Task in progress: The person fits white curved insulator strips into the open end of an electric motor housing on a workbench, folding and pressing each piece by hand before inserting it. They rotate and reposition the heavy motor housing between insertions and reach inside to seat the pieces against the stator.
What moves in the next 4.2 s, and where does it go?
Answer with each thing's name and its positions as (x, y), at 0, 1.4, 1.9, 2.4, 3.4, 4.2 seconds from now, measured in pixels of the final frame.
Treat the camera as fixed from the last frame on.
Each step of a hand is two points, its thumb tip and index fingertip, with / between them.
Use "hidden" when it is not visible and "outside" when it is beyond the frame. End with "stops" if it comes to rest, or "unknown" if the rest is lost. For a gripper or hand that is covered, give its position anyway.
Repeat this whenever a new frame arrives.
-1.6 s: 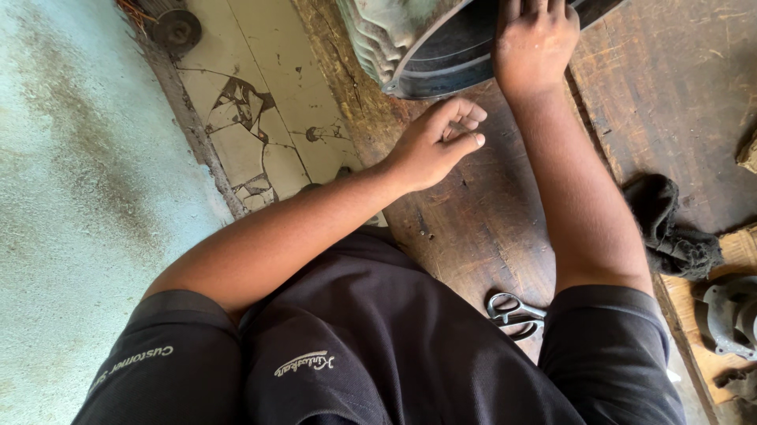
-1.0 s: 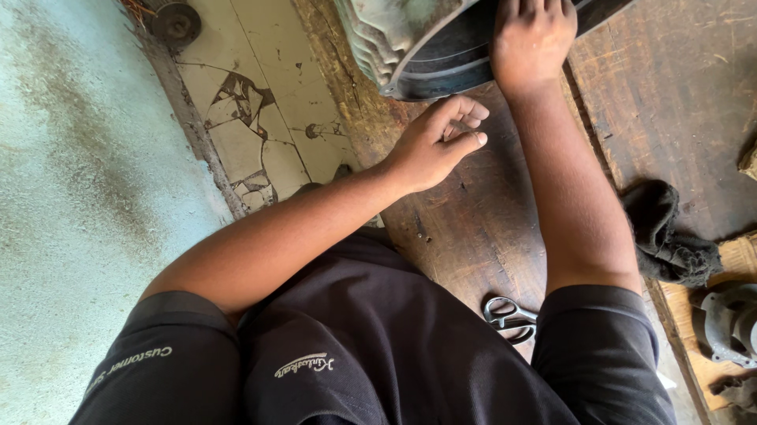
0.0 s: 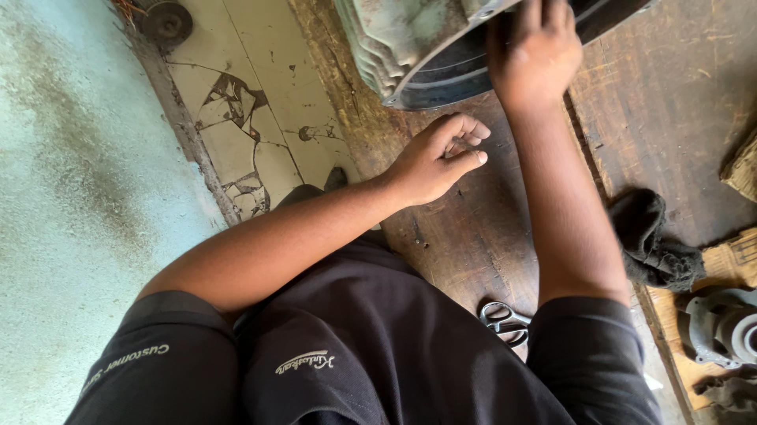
left hand: (482, 156)/(482, 135) (494, 156)/(495, 133) (487, 166)/(489, 145) (444, 169)/(448, 158) outside outside

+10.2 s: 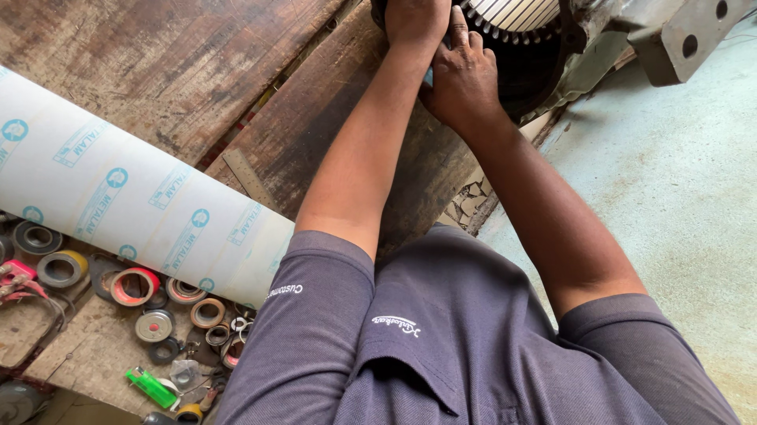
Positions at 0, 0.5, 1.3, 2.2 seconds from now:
right hand: (408, 77)/(423, 13) (419, 133)/(420, 100) (611, 94)/(621, 81) outside

